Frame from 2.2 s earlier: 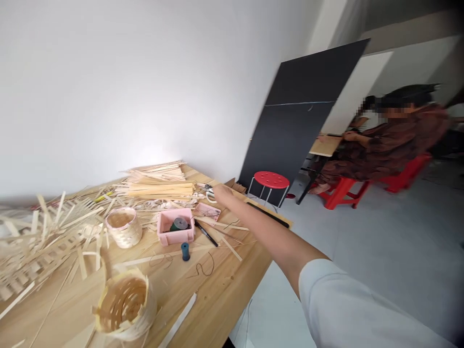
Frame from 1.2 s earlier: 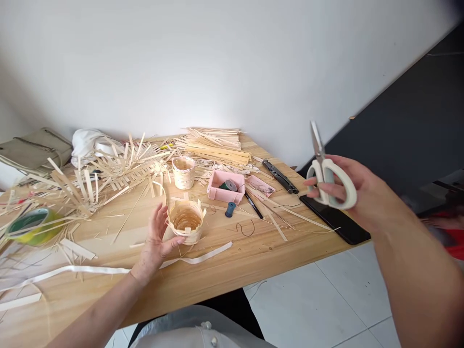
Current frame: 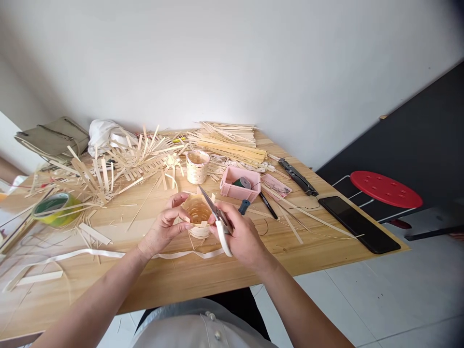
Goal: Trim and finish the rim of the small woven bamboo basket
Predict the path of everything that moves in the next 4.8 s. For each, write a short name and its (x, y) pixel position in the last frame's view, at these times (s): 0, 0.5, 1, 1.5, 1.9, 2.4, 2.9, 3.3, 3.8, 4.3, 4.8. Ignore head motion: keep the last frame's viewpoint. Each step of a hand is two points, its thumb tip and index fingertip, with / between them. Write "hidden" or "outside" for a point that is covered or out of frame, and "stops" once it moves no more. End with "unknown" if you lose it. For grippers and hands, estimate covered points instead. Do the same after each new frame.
white-handled scissors: (218, 218) (214, 217) (214, 190) (255, 192) (240, 228) (234, 222) (244, 224) (241, 231) (244, 233) (245, 233) (245, 228)
small woven bamboo basket with yellowish rim: (197, 216) (195, 216) (182, 199) (173, 189) (170, 192) (174, 195) (170, 209) (177, 216) (181, 217) (181, 216) (176, 207)
left hand: (193, 224)/(190, 226) (188, 226)/(188, 207) (188, 227)/(179, 178) (182, 207)/(171, 175) (177, 208)/(167, 172) (178, 212)/(171, 179) (159, 216)/(175, 190) (164, 224)/(184, 194) (166, 227)/(188, 195) (166, 227)/(188, 194) (171, 222)/(176, 187)
right hand: (212, 224)/(209, 209) (210, 223)/(204, 208) (193, 208)/(203, 182) (241, 196)/(233, 177) (231, 238)/(223, 216) (226, 233)/(217, 210) (239, 232)/(225, 212) (233, 245)/(222, 224) (235, 245)/(226, 228) (241, 238)/(233, 230) (239, 234)/(224, 216)

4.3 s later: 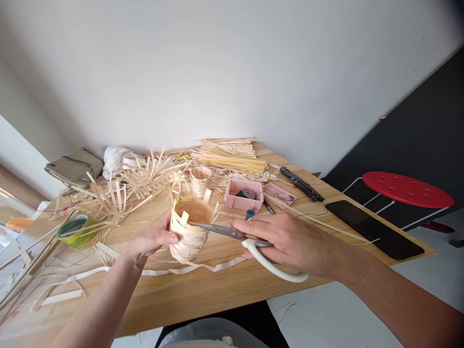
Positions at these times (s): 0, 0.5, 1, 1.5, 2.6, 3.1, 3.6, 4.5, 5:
white-handled scissors: (248, 241) (247, 236) (245, 236) (247, 236) (234, 239) (232, 236) (234, 237) (239, 233) (228, 201)
small woven bamboo basket with yellowish rim: (189, 228) (184, 220) (190, 218) (193, 221) (186, 208) (190, 208) (192, 208) (193, 210) (191, 202)
left hand: (176, 238)/(194, 208) (181, 234)/(183, 202) (191, 234)/(187, 198) (193, 235)/(190, 201) (198, 225)/(174, 194) (202, 225)/(177, 193) (204, 225)/(179, 195) (205, 226)/(180, 196) (202, 218)/(182, 187)
right hand: (245, 246)/(237, 240) (243, 242)/(228, 226) (242, 241)/(232, 230) (244, 240)/(236, 230) (232, 244)/(226, 237) (233, 239)/(226, 234) (232, 239)/(230, 232) (240, 233)/(234, 230) (205, 216)/(220, 193)

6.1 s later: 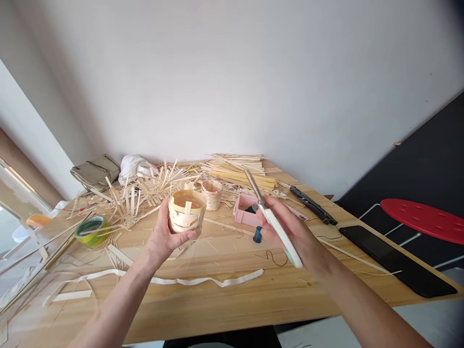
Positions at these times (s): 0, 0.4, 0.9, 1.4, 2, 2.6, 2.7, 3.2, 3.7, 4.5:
white-handled scissors: (268, 215) (258, 238) (253, 240) (255, 241) (268, 217) (242, 215) (240, 217) (267, 240) (263, 242) (265, 246)
small woven bamboo basket with yellowish rim: (187, 214) (193, 216) (201, 217) (204, 218) (202, 215) (215, 224) (213, 226) (200, 214) (206, 216) (209, 217)
left hand: (198, 232)/(180, 194) (204, 237)/(184, 193) (211, 239)/(189, 196) (214, 241)/(191, 196) (218, 235)/(191, 195) (217, 234)/(210, 208) (216, 235)/(210, 209) (205, 235)/(195, 198) (210, 237)/(197, 196) (214, 238)/(200, 201)
right hand: (251, 227)/(249, 205) (250, 248)/(241, 226) (248, 247)/(240, 231) (248, 247)/(246, 235) (246, 227)/(248, 211) (226, 229)/(230, 206) (226, 229)/(228, 206) (261, 254)/(249, 228) (257, 252)/(248, 233) (257, 252)/(252, 238)

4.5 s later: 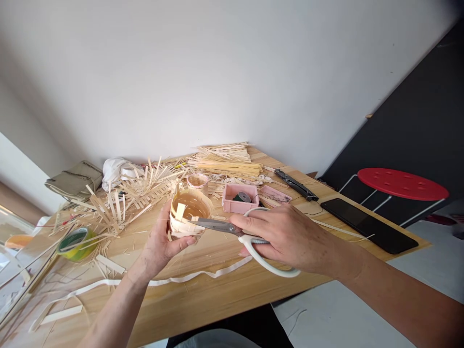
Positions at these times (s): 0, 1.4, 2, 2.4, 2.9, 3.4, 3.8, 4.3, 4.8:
white-handled scissors: (246, 235) (238, 203) (234, 199) (256, 223) (255, 230) (256, 231) (257, 231) (261, 234) (263, 238)
small woven bamboo basket with yellowish rim: (191, 215) (206, 210) (192, 210) (186, 215) (194, 223) (198, 225) (200, 225) (202, 227) (202, 229)
right hand: (239, 242)/(234, 229) (216, 214)/(225, 196) (219, 212)/(224, 195) (253, 235)/(240, 215) (252, 230)/(234, 216) (252, 232)/(233, 217) (252, 236)/(236, 220) (254, 239)/(247, 228) (260, 235)/(256, 235)

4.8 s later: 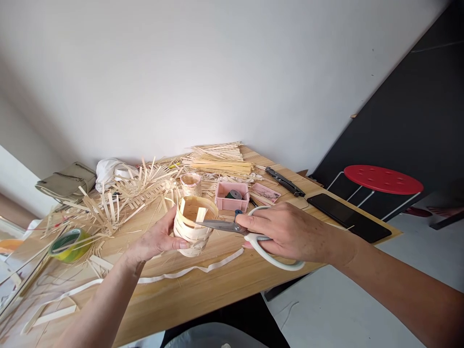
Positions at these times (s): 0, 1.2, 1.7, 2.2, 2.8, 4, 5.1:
white-handled scissors: (250, 233) (250, 238) (252, 241) (252, 243) (224, 211) (239, 225) (240, 229)
small woven bamboo basket with yellowish rim: (194, 226) (200, 229) (201, 229) (202, 230) (198, 210) (175, 209) (188, 215)
left hand: (191, 244)/(196, 209) (198, 250)/(202, 211) (198, 252)/(202, 213) (198, 253)/(204, 213) (207, 229)/(190, 192) (184, 228)/(176, 194) (194, 235)/(189, 205)
right hand: (247, 231)/(244, 231) (247, 245)/(240, 234) (250, 250)/(243, 240) (246, 247)/(245, 240) (208, 222)/(217, 203) (233, 236)/(221, 216) (236, 235)/(231, 224)

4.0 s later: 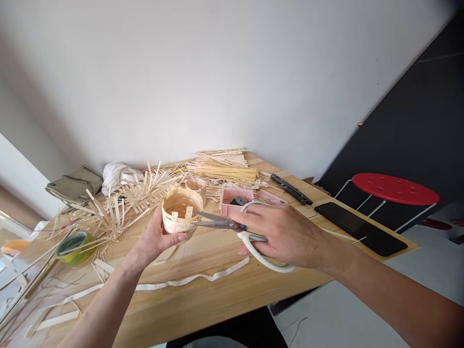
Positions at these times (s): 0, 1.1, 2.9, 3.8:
white-handled scissors: (244, 231) (246, 235) (231, 203) (241, 227)
small woven bamboo basket with yellowish rim: (181, 213) (193, 219) (192, 206) (193, 221)
left hand: (189, 232)/(182, 198) (199, 239)/(194, 209) (199, 221)/(192, 191) (194, 239)/(194, 206)
right hand: (239, 242)/(226, 221) (242, 241)/(237, 230) (220, 209)/(220, 198) (236, 230)/(225, 219)

